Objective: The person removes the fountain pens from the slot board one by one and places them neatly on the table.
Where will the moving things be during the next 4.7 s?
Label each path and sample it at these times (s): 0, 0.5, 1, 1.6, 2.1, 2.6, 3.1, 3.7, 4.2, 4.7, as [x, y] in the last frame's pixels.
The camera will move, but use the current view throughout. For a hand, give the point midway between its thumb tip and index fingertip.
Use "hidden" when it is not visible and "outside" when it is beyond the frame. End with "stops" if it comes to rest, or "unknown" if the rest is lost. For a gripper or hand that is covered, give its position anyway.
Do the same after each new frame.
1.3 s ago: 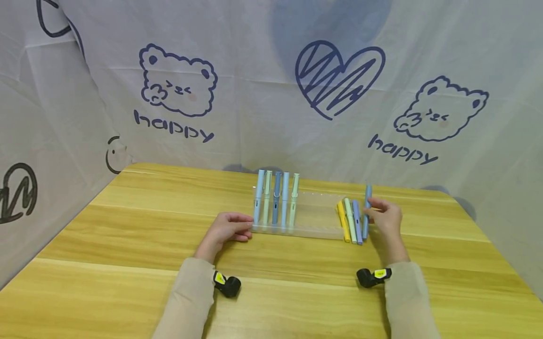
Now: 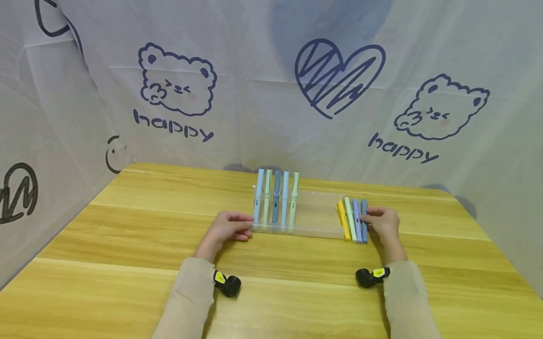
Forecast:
right hand: [357, 211] [358, 207] [355, 199] [347, 192] [337, 191] [323, 193] [310, 196] [296, 201] [291, 203] [288, 204]

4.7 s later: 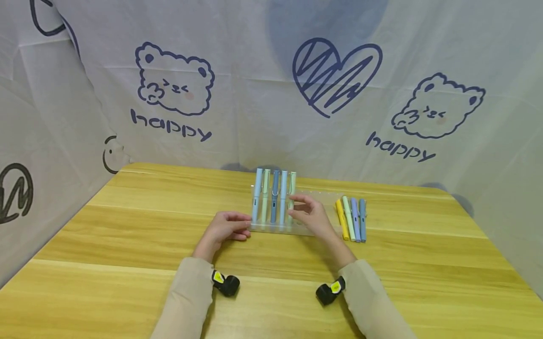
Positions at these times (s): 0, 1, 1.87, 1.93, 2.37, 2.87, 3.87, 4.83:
pale green fountain pen: [292, 198] [300, 197] [313, 191] [314, 190] [325, 189] [336, 189] [355, 200] [370, 211]
right hand: [286, 203] [294, 198] [307, 189] [308, 189] [318, 185] [330, 183] [346, 192] [362, 203]

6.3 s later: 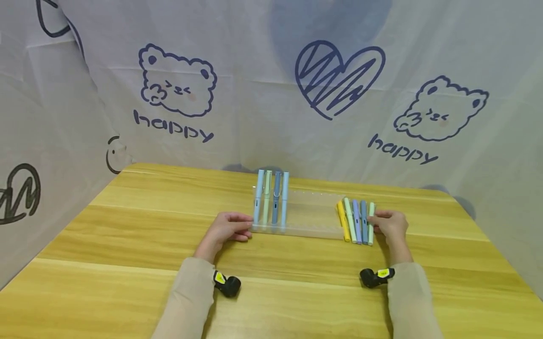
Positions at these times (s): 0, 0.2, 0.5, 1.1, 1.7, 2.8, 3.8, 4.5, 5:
light blue fountain pen: [285, 200] [285, 200] [285, 200] [285, 200] [285, 200] [285, 200] [286, 199] [287, 194] [294, 194]
right hand: [365, 213] [365, 211] [359, 206] [337, 200] [314, 202] [284, 199] [280, 200] [282, 195] [289, 192]

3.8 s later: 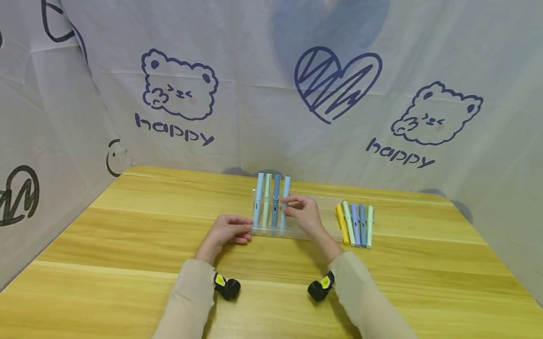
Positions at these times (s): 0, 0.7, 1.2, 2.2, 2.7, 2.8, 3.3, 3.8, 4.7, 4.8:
light blue fountain pen: [285, 202] [287, 197] [294, 196] [316, 204] [334, 208] [336, 209] [356, 210] [371, 211] [381, 222] [380, 224]
right hand: [279, 202] [282, 197] [288, 195] [311, 199] [328, 202] [330, 203] [347, 203] [362, 204] [373, 214] [372, 216]

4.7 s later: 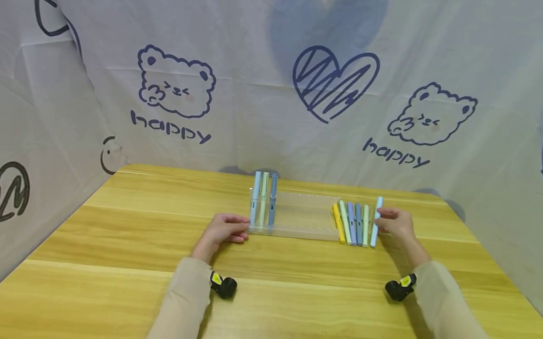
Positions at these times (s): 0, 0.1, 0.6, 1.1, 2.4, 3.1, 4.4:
right hand: [369, 213] [368, 215] [367, 218] [367, 218] [362, 208] [341, 205] [304, 202]

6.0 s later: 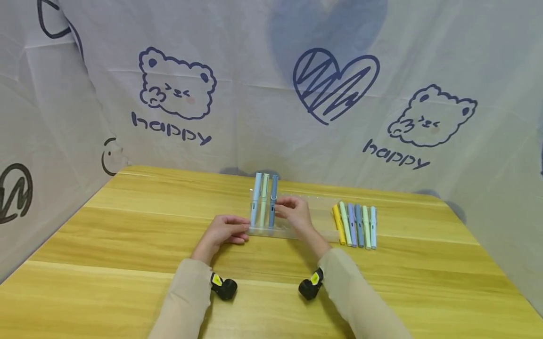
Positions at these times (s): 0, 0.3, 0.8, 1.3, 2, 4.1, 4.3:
slate blue fountain pen: [273, 201] [273, 201] [273, 201] [275, 199] [285, 197] [350, 213] [358, 214]
right hand: [273, 203] [272, 202] [272, 201] [274, 197] [281, 196] [341, 202] [349, 203]

